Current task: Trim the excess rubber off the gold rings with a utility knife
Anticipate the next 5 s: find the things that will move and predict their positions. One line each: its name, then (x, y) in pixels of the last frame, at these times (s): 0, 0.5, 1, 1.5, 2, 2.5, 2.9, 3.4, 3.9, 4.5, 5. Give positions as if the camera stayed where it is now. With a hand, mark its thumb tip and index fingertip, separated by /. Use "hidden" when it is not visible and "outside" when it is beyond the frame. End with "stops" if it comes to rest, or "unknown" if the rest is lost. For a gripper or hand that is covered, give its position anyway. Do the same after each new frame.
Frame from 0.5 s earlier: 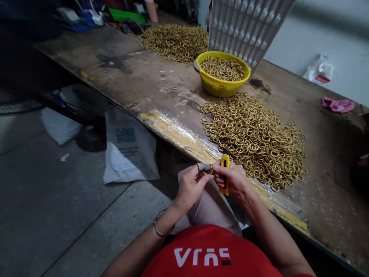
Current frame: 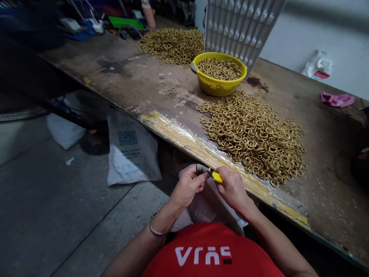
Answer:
yellow utility knife: (217, 177) (224, 158) (222, 148) (235, 151) (229, 170) (223, 163) (225, 150) (224, 164) (224, 181) (218, 180) (217, 151)
gold ring: (209, 171) (213, 182) (205, 171) hidden hidden hidden hidden hidden hidden hidden hidden
gold ring: hidden hidden hidden (219, 154) (215, 170) (226, 192) (203, 175) hidden hidden hidden hidden
left hand: (211, 173)/(207, 175) (211, 184)/(210, 187) (207, 172)/(206, 172) (209, 163)/(205, 168) (217, 173)/(213, 175) (223, 192)/(216, 197) (206, 170)/(204, 175) (209, 169)/(207, 174) (214, 180)/(209, 181) (212, 184)/(211, 186) (204, 176)/(202, 180)
right hand: (219, 178)/(215, 178) (229, 163)/(226, 163) (227, 148)/(224, 149) (224, 148)/(225, 155) (219, 167)/(218, 172) (229, 167)/(225, 166) (232, 151)/(228, 152) (210, 168)/(213, 174) (223, 179)/(216, 179) (224, 178)/(217, 177) (222, 151)/(219, 152)

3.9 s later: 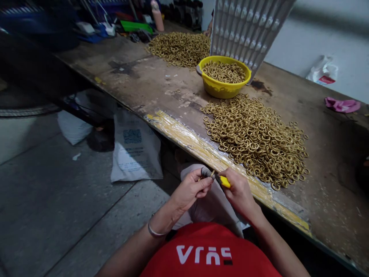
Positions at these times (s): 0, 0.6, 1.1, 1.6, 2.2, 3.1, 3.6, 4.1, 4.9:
yellow utility knife: (225, 182) (219, 181) (219, 152) (220, 160) (217, 177) (218, 164) (221, 146) (223, 161) (230, 171)
gold ring: (213, 174) (212, 177) (205, 175) hidden hidden hidden hidden hidden hidden
gold ring: hidden hidden hidden (205, 161) (204, 168) (222, 202) (199, 174) hidden hidden
gold ring: hidden hidden hidden hidden hidden hidden hidden (209, 161) (213, 169)
small bunch of gold rings: hidden hidden hidden (192, 173) (194, 174) (206, 204) (193, 182) (197, 170) (198, 177)
left hand: (215, 179)/(210, 180) (214, 183)/(212, 186) (206, 175)/(203, 179) (203, 170)/(203, 168) (205, 172)/(203, 173) (214, 202)/(211, 201) (199, 171)/(200, 175) (210, 169)/(206, 165) (211, 173)/(209, 178)
right hand: (224, 180)/(217, 179) (225, 179)/(218, 177) (224, 152)/(221, 153) (208, 158)/(212, 162) (215, 177)/(215, 181) (224, 169)/(219, 169) (227, 147)/(225, 148) (211, 157)/(215, 164) (216, 170)/(216, 168)

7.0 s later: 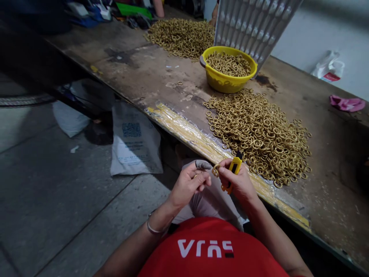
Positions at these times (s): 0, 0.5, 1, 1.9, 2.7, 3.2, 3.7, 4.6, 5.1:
yellow utility knife: (235, 169) (226, 175) (219, 177) (232, 146) (230, 161) (232, 170) (220, 177) (230, 147) (224, 167)
gold ring: hidden hidden hidden hidden hidden hidden hidden (219, 151) (213, 167)
left hand: (210, 173)/(209, 171) (215, 173)/(212, 176) (210, 174)/(210, 176) (230, 182)/(229, 183) (215, 176)/(214, 177) (217, 178)/(214, 179) unknown
right hand: (219, 168)/(220, 168) (220, 172)/(215, 173) (223, 175)/(217, 173) (228, 148)/(228, 152) (217, 164)/(219, 170) (220, 170)/(216, 171) (224, 175)/(218, 172) (219, 150)/(222, 156) (213, 162)/(216, 167)

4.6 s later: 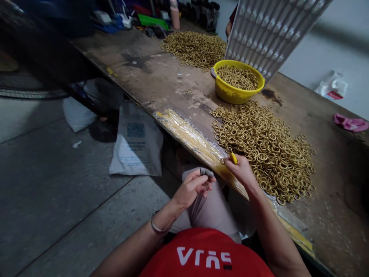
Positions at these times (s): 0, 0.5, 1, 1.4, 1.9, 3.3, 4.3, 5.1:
yellow utility knife: (234, 158) (228, 179) (220, 186) (230, 159) (230, 168) (226, 151) (218, 187) (225, 162)
gold ring: (223, 162) (217, 179) (215, 179) (214, 187) hidden hidden hidden hidden
gold ring: hidden hidden hidden hidden (214, 172) (204, 184) hidden hidden
small bunch of gold rings: hidden (205, 182) (203, 182) (201, 182) (199, 182) (194, 193) hidden hidden
left hand: (211, 178)/(212, 178) (215, 183)/(215, 184) (218, 185)/(214, 185) (216, 192)/(209, 196) (206, 172)/(206, 175) (206, 181)/(205, 181) (214, 187)/(211, 187) (209, 191)/(202, 197)
right hand: (223, 160)/(226, 166) (218, 173)/(220, 179) (224, 186)/(220, 184) (234, 164)/(231, 162) (219, 171)/(221, 178) (231, 152)/(228, 153) (225, 190)/(217, 184) (231, 165)/(229, 165)

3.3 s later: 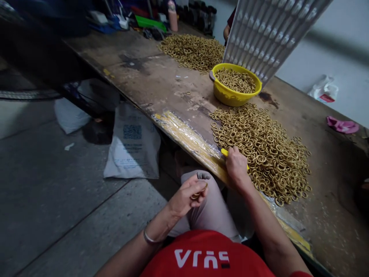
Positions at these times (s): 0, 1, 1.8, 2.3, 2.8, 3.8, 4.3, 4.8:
yellow utility knife: (226, 153) (218, 189) (225, 164) (231, 170) (229, 179) (209, 183) (231, 164) (228, 174)
gold ring: hidden hidden hidden (213, 168) (207, 180) (201, 177) (201, 190) hidden
small bunch of gold rings: (195, 195) hidden hidden (195, 187) (198, 189) (192, 183) (192, 187) (194, 192)
left hand: (207, 184)/(205, 184) (215, 190)/(212, 190) (210, 194)/(204, 200) (203, 174)/(204, 178) (209, 182)/(209, 182) (202, 183)/(201, 186) (202, 188)/(199, 194) (205, 178)/(206, 182)
right hand: (231, 155)/(228, 155) (225, 192)/(217, 187) (231, 167)/(228, 167) (218, 167)/(218, 172) (215, 179)/(212, 181) (213, 180)/(212, 180) (238, 165)/(236, 166) (215, 176)/(214, 181)

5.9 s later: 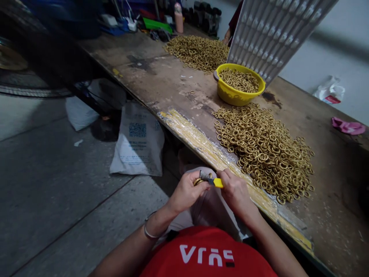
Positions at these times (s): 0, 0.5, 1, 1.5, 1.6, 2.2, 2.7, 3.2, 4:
yellow utility knife: (217, 182) (219, 169) (226, 147) (232, 146) (235, 152) (230, 168) (220, 178) (226, 155) (226, 175)
gold ring: (209, 176) (212, 183) (205, 179) hidden hidden hidden hidden hidden hidden
gold ring: hidden hidden hidden hidden (221, 152) (214, 169) (215, 172) (215, 182) hidden
small bunch of gold rings: (198, 182) (197, 186) (196, 185) (199, 184) (198, 183) (201, 173) (204, 177) (204, 181) (200, 181)
left hand: (211, 184)/(208, 187) (211, 191)/(207, 195) (206, 177)/(205, 181) (208, 172)/(207, 178) (210, 169)/(206, 174) (215, 171)/(215, 176) (218, 179)/(216, 181) (217, 182)/(214, 182) (213, 178)/(213, 177)
right hand: (224, 180)/(217, 178) (228, 170)/(225, 170) (230, 149)/(229, 150) (225, 150)/(226, 154) (223, 150)/(227, 157) (220, 169)/(221, 176) (227, 176)/(224, 175) (231, 157)/(229, 157) (216, 168)/(218, 176)

